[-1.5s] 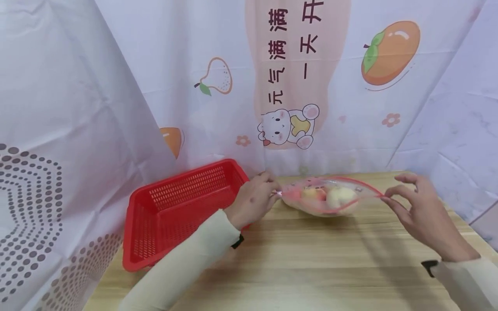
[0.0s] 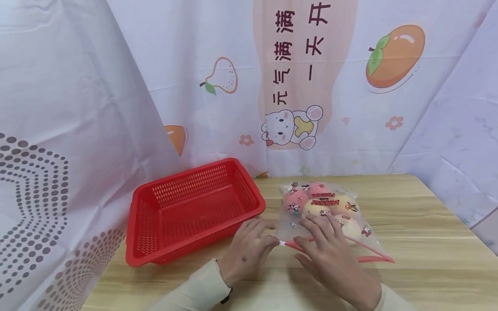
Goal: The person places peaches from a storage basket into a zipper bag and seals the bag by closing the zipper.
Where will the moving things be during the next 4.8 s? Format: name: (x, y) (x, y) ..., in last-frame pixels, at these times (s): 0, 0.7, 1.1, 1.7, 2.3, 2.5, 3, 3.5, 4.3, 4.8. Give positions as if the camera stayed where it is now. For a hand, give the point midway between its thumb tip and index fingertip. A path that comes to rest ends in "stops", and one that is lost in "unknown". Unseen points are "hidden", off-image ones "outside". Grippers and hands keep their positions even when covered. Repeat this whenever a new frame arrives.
right hand: (295, 250) (285, 247) (284, 246) (286, 248) (291, 251) (293, 251) (295, 251) (295, 248) (299, 251) (302, 252)

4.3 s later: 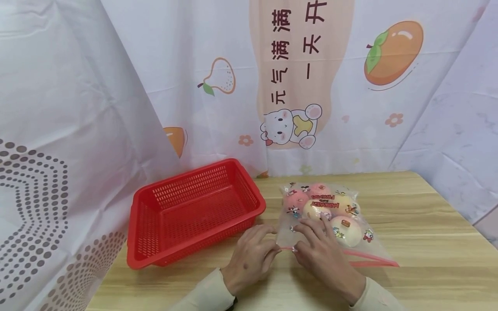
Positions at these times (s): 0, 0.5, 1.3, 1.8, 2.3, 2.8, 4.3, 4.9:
right hand: (298, 253) (301, 253) (304, 253) (303, 254) (307, 254) (310, 252) (320, 252) (323, 251)

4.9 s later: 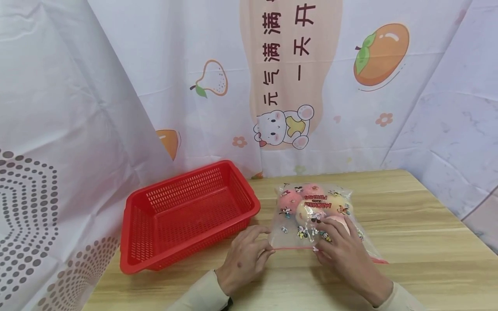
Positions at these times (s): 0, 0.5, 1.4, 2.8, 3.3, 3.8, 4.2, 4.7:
right hand: (316, 250) (321, 251) (331, 252) (350, 258) (359, 262) (365, 263) (371, 265) unknown

